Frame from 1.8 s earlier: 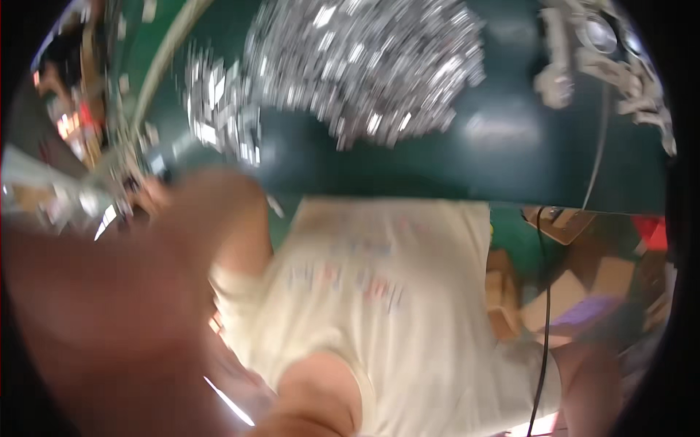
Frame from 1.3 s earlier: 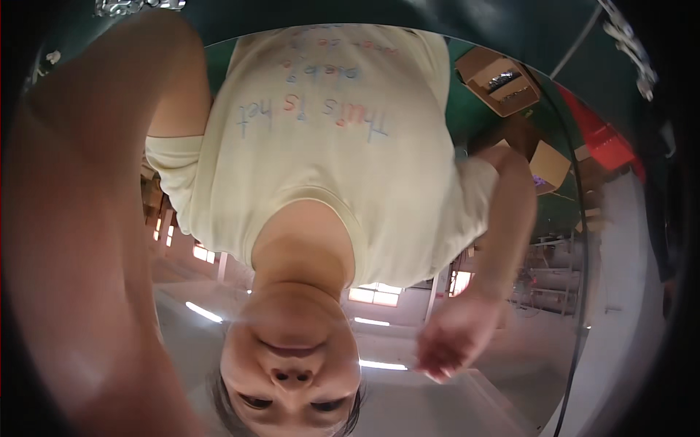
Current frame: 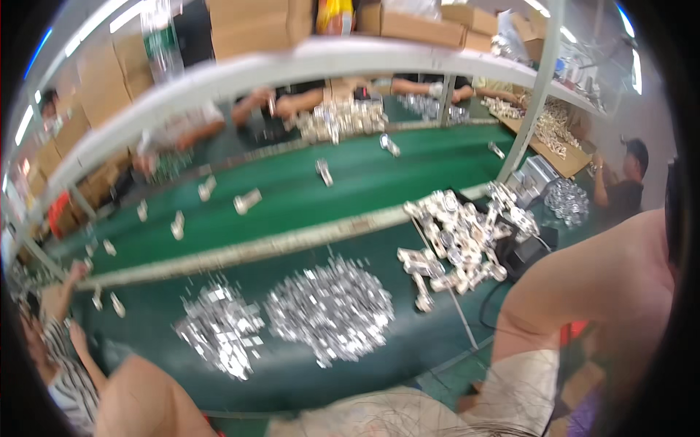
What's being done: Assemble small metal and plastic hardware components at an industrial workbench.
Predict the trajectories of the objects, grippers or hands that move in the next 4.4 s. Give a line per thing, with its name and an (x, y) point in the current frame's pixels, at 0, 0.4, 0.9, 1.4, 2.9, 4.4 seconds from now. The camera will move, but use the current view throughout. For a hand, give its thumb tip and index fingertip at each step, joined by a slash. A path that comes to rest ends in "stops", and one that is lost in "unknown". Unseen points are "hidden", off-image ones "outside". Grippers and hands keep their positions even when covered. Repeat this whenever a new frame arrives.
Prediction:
oblong silver cover plate: hidden hidden hidden hidden (228, 290) (264, 286)
left hand: outside/(83, 386) (86, 402)/(40, 330) outside/(90, 422) (241, 328)/(241, 326) (231, 299)/(230, 295) (265, 297)/(258, 283)
right hand: (617, 356)/(634, 344) (583, 359)/(597, 351) (546, 365)/(544, 373) (299, 311)/(300, 302) (279, 267)/(275, 264) (269, 285)/(267, 275)

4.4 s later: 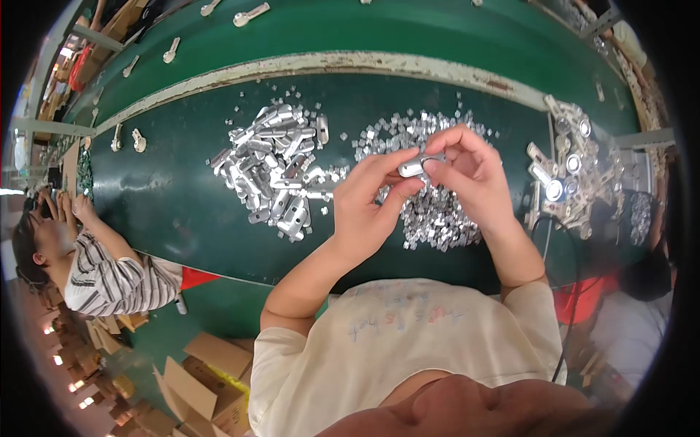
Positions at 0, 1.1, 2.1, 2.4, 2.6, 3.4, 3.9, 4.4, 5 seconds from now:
white plastic housing: (572, 30) (572, 30) (572, 30) (572, 30) (572, 30) (503, 137) (490, 165) (431, 247) (431, 248)
oblong silver cover plate: (419, 166) (344, 112) (354, 136) (355, 143) (352, 141) (379, 159) (400, 200) hidden hidden
left hand: (411, 182)/(411, 156) (343, 126)/(332, 112) (351, 146)/(346, 130) (352, 154)/(345, 136) (349, 151)/(344, 132) (375, 171)/(370, 151) (390, 217)/(392, 186) (395, 253)/(402, 222) (404, 248)/(406, 229)
right hand: (431, 168)/(432, 151) (334, 22)/(337, 4) (482, 154)/(492, 108) (528, 434)/outside outside (483, 150)/(494, 122) (511, 192)/(493, 163) (439, 259)/(441, 228) (429, 257)/(435, 228)

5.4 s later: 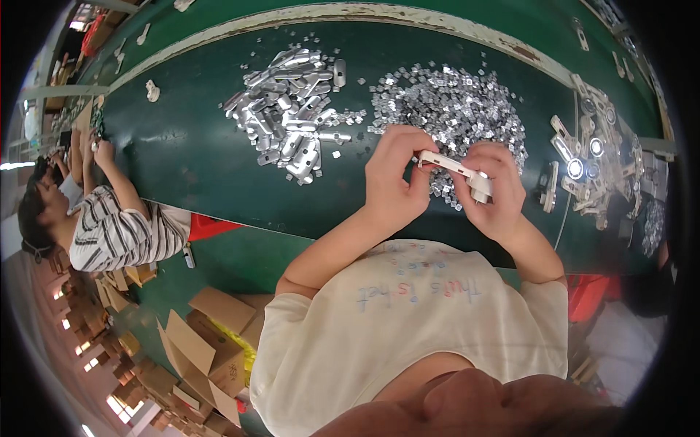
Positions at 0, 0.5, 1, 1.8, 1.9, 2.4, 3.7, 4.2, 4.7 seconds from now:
white plastic housing: (457, 173) outside outside stops
white plastic housing: (581, 35) (581, 35) (581, 35) (581, 35) (581, 35) (581, 35) (581, 35) (544, 17) outside
oblong silver cover plate: hidden hidden hidden (426, 119) (427, 119) (433, 126) (418, 126) (412, 118) (410, 119)
left hand: (425, 158)/(429, 148) (363, 85)/(342, 67) (344, 78)/(329, 69) (429, 144)/(429, 119) (432, 143)/(423, 109) (429, 139)/(430, 111) (414, 138)/(412, 120) (408, 130)/(404, 112) (406, 130)/(404, 113)
right hand: (457, 171)/(469, 160) (452, 1)/outside unknown

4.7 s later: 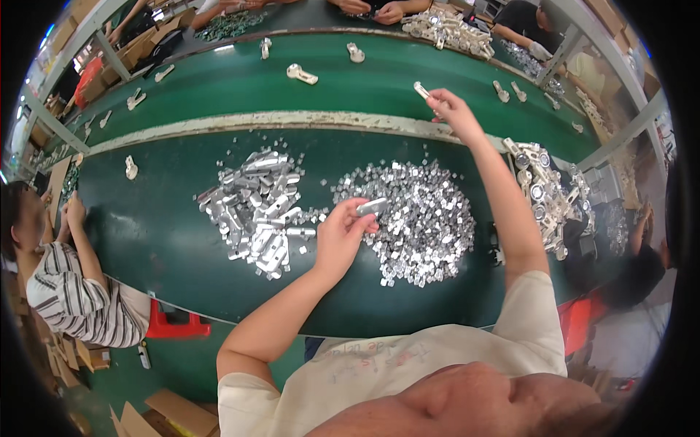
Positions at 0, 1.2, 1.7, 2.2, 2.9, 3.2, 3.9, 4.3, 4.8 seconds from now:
white plastic housing: (427, 95) (417, 234) (413, 234) (406, 243) (404, 115) (385, 76) stops
left hand: (369, 217)/(366, 202) (393, 243)/(397, 222) (399, 255)/(404, 233) (397, 251)/(399, 234) (356, 203)/(337, 180) (293, 230)/(295, 216) (393, 232)/(394, 213) (385, 229)/(389, 214) (393, 236)/(391, 221)
right hand: (428, 99)/(426, 98) (431, 245)/(430, 223) (428, 252)/(426, 231) (415, 257)/(419, 236) (409, 107)/(406, 109) (411, 196)/(406, 176) (435, 206)/(425, 196) (428, 228)/(415, 220) (431, 234)/(425, 223)

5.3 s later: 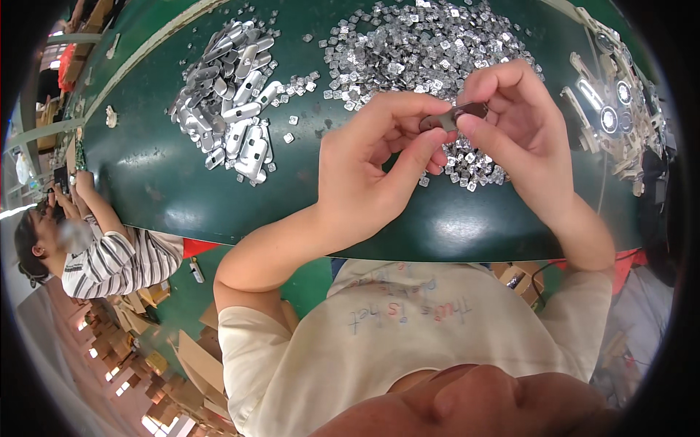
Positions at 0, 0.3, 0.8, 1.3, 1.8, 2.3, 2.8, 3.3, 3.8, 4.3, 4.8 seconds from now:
white plastic housing: hidden hidden hidden outside outside (436, 99) (414, 111) (421, 131) hidden hidden hidden
oblong silver cover plate: (453, 117) (456, 113) (416, 76) (390, 63) (389, 64) hidden hidden hidden hidden hidden hidden
oblong silver cover plate: hidden hidden hidden hidden hidden hidden hidden hidden (273, 95) (324, 54) (399, 76)
left hand: (436, 138)/(437, 102) (437, 134)/(445, 99) (412, 95)/(405, 68) (388, 83)/(381, 55) (386, 86)/(380, 59) (411, 132)/(415, 84) (410, 133)/(411, 102) (412, 121)/(408, 107) (266, 96)/(263, 83) (319, 52)/(318, 43) (399, 86)/(400, 58)
right hand: (468, 133)/(467, 96) (478, 119)/(470, 96) (473, 59)/(462, 33) outside outside (472, 121)/(463, 77) (466, 140)/(453, 97) (456, 129)/(464, 106) outside (480, 77)/(484, 68) (472, 90)/(455, 79)

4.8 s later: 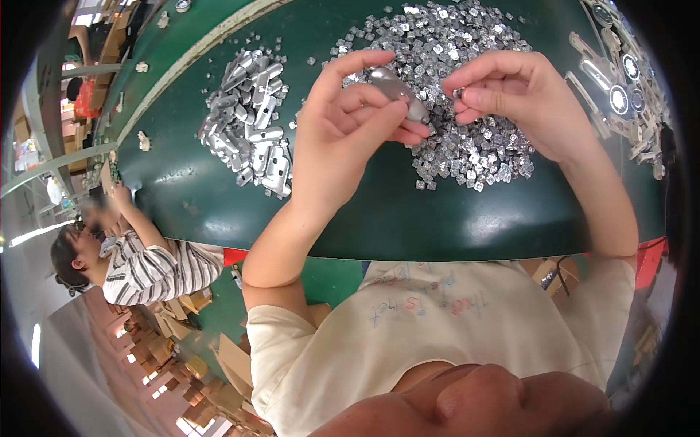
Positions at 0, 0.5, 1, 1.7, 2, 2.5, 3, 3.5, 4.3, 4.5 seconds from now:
white plastic housing: hidden hidden hidden (595, 106) (611, 112) (484, 234) (464, 180) (430, 179) hidden hidden
oblong silver cover plate: (397, 93) (414, 105) (439, 123) (426, 98) (437, 118) hidden hidden hidden hidden hidden
pile of small silver buttons: (451, 85) (451, 85) (451, 85) (451, 85) (451, 85) (451, 85) (451, 85) (451, 85) (451, 85) (467, 81)
left hand: (397, 102)/(396, 75) (400, 107)/(401, 81) (426, 135)/(423, 108) (418, 116)/(414, 85) (434, 141)/(428, 99) (444, 246)/(451, 190) (429, 181)/(431, 147) (390, 145)/(386, 136) (361, 99)/(319, 82) (433, 82)/(379, 53)
right hand: (467, 96)/(451, 86) (470, 106)/(452, 89) (467, 135)/(462, 116) (603, 135)/(614, 108) (623, 121)/(616, 97) (490, 250)/(503, 217) (478, 196)/(487, 144) (429, 173)/(441, 153) (448, 16)/outside (513, 63)/(497, 35)

